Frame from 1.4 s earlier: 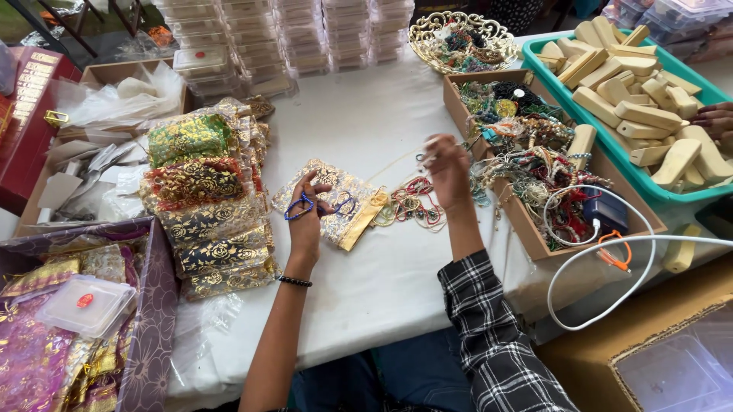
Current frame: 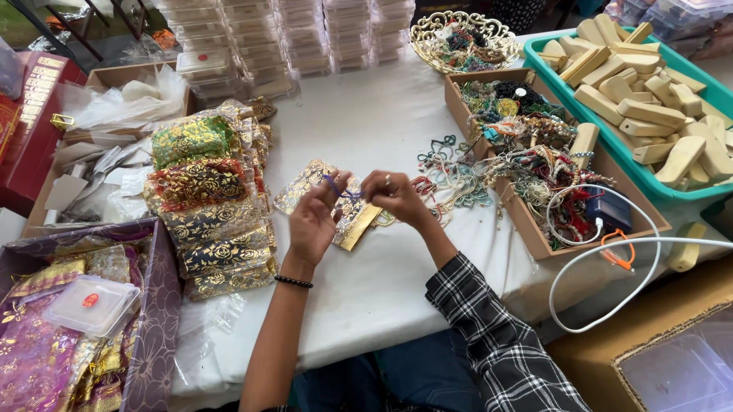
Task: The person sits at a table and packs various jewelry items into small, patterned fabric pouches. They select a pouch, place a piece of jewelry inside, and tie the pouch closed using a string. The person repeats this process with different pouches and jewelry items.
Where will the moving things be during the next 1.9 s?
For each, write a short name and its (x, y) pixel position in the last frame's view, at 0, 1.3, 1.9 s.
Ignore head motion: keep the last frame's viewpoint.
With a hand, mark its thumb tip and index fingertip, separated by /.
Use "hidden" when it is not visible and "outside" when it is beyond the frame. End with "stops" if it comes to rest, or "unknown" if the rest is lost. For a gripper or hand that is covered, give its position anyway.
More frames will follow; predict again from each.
blue cord bracelet: (341, 190) (353, 207) (347, 202)
left hand: (313, 187)/(334, 172) (327, 181)/(360, 207) (335, 185)/(356, 202)
right hand: (374, 197)/(370, 197) (361, 193)/(354, 178) (354, 203)/(344, 186)

